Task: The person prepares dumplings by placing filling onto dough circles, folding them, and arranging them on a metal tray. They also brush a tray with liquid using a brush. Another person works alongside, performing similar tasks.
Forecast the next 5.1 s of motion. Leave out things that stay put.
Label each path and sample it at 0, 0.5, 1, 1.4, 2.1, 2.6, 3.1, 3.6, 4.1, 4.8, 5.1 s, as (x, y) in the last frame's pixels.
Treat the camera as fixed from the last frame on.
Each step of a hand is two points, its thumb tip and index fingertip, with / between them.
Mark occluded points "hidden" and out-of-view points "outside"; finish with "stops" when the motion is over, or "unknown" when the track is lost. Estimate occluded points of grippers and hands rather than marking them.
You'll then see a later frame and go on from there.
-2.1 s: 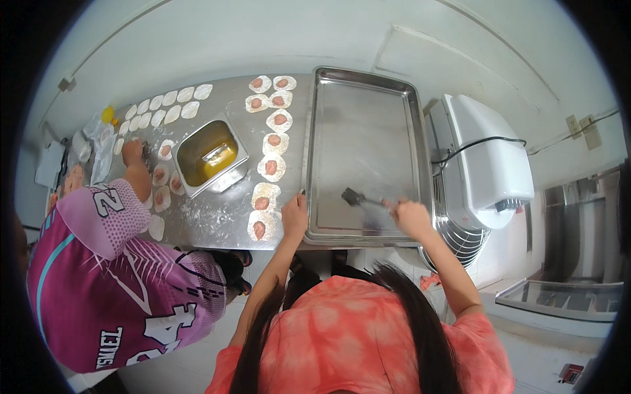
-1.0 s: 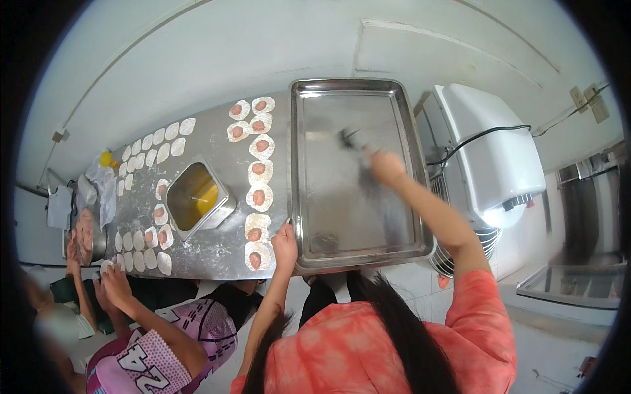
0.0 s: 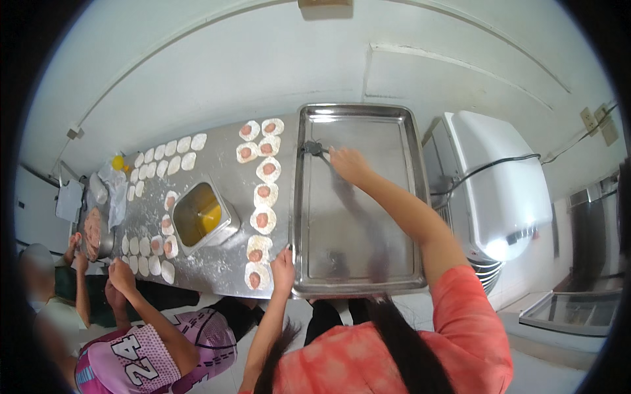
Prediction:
dark basting brush: (319, 153) (395, 124) (417, 227) (388, 132) (328, 138) (214, 214) (244, 190) (415, 204) (316, 150) (381, 189) (416, 221)
left hand: (287, 250)/(289, 254) (288, 250)/(291, 259) (290, 247)/(292, 252) (290, 248)/(293, 253) (292, 248)/(295, 249) (299, 244)/(302, 249) (298, 242)/(302, 247) (295, 244)/(298, 248) (291, 247)/(295, 254) (294, 245)/(297, 248) (295, 243)/(298, 249)
right hand: (336, 161)/(332, 152) (401, 137)/(402, 139) (429, 233)/(431, 235) (390, 145)/(391, 149) (355, 153)/(342, 142) (222, 202)/(223, 202) (292, 197)/(270, 182) (427, 217)/(429, 218) (339, 157)/(341, 159) (392, 213)/(393, 206) (412, 247)/(416, 241)

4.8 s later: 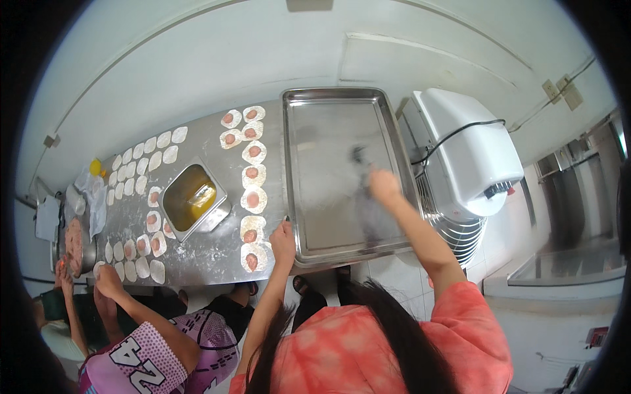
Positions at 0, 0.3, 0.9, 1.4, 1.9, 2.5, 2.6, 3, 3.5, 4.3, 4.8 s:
dark basting brush: (363, 161) (399, 186) (408, 240) (313, 176) (378, 110) (305, 198) (298, 157) (345, 108) (365, 108) (247, 319) outside
square steel oil container: (193, 200) (193, 200) (193, 200) (193, 200) (193, 200) (193, 200) (193, 200) (193, 200) (195, 200) (248, 330) outside
left hand: (287, 221)/(288, 225) (287, 219)/(289, 226) (289, 220)/(291, 224) (289, 220)/(291, 225) (286, 228)/(290, 233) (279, 221)/(280, 229) (277, 223)/(277, 231) (283, 231)/(286, 241) (194, 220)/(203, 222) (238, 342)/(242, 340) outside
right hand: (375, 181)/(376, 175) (398, 210)/(401, 205) (423, 247)/(422, 245) (330, 189)/(330, 184) (378, 119)/(379, 121) (327, 205)/(323, 198) (310, 167)/(309, 165) (351, 112)/(352, 114) (382, 124)/(377, 114) (265, 292)/(247, 298) outside

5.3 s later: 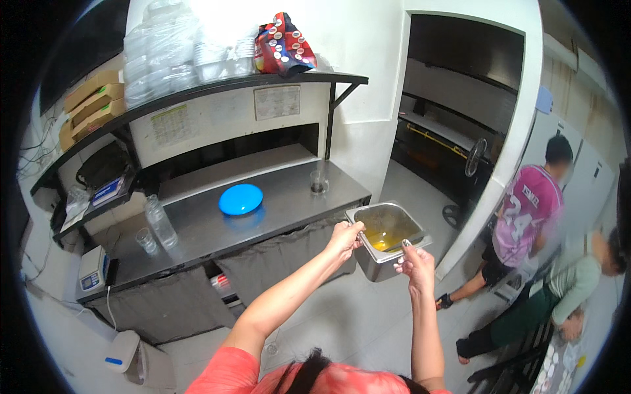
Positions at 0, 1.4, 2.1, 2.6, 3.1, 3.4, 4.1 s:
square steel oil container: (387, 236) (328, 56) hidden hidden hidden hidden hidden
left hand: (365, 225)/(365, 227) (362, 155)/(364, 157) (413, 328)/(412, 329) outside outside outside outside
right hand: (408, 244)/(407, 252) (342, 45)/(339, 49) (461, 355)/(462, 351) outside unknown

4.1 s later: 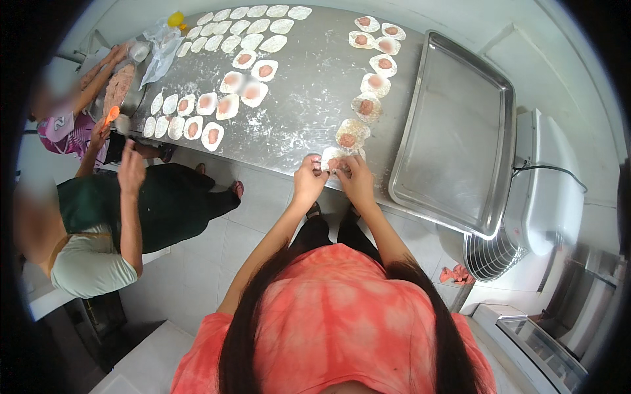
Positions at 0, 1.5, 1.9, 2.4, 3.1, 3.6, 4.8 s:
left hand: (325, 172)/(318, 161) (332, 170)/(330, 164) (332, 174)/(331, 162) (335, 176)/(335, 165) (338, 175)/(333, 166) (339, 174)/(340, 164) (336, 168)/(339, 160)
right hand: (339, 170)/(344, 161) (353, 172)/(354, 159) (354, 174)/(353, 161) (350, 176)/(349, 164) (353, 176)/(349, 161) (352, 174)/(349, 161) (352, 167)/(346, 158)

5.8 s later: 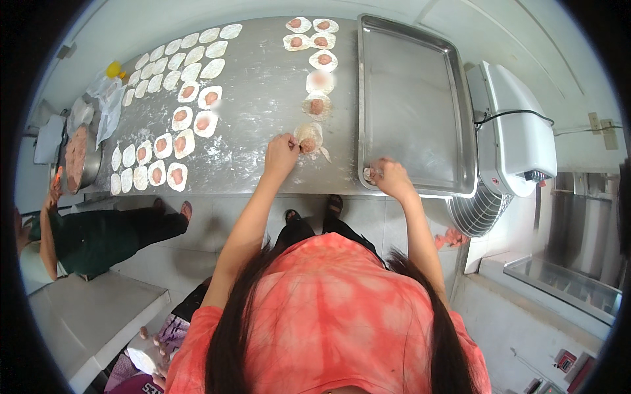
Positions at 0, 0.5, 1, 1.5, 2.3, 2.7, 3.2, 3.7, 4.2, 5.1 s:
dumpling wrapper with meat filling: (309, 142) (289, 154) (291, 150) (293, 156) (302, 166) (303, 167) (305, 166) stops
left hand: (295, 145)/(292, 143) (287, 163)/(272, 146) (287, 158)/(279, 152) (284, 159)/(286, 153) (294, 173)/(290, 162) (299, 175)/(296, 165) (304, 174)/(299, 162) (304, 173)/(301, 161) stops
right hand: (375, 172)/(371, 164) (296, 154)/(298, 143) (308, 151)/(309, 145) (305, 154)/(302, 145) (313, 169)/(310, 159) (313, 169)/(308, 159) (317, 166)/(312, 157) (317, 171)/(311, 160) stops

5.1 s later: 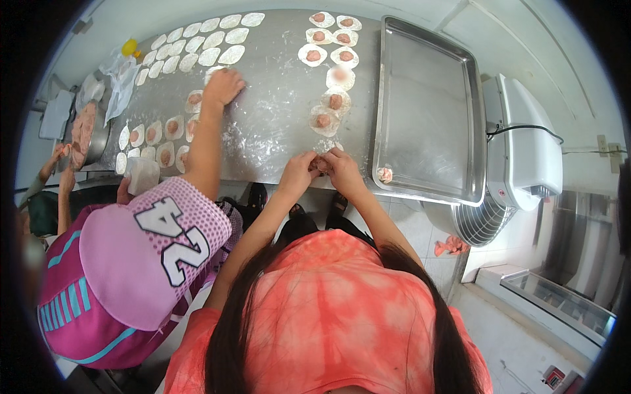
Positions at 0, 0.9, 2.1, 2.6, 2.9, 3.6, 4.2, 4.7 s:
dumpling wrapper with meat filling: (322, 164) (390, 177) (396, 177) stops
dumpling wrapper with meat filling: (323, 120) (324, 121) (312, 156) (323, 158) (324, 169) stops
left hand: (319, 169)/(317, 159) (318, 133)/(310, 129) (300, 165)/(300, 151) (325, 144)/(322, 134) (323, 163)/(321, 150) (317, 173)/(316, 160) stops
right hand: (327, 166)/(323, 158) (397, 181)/(393, 171) (328, 159)/(324, 147) (330, 165)/(329, 149) (335, 167)/(332, 159) (335, 169)/(332, 158) (334, 170)/(332, 161) (331, 172)/(328, 162)

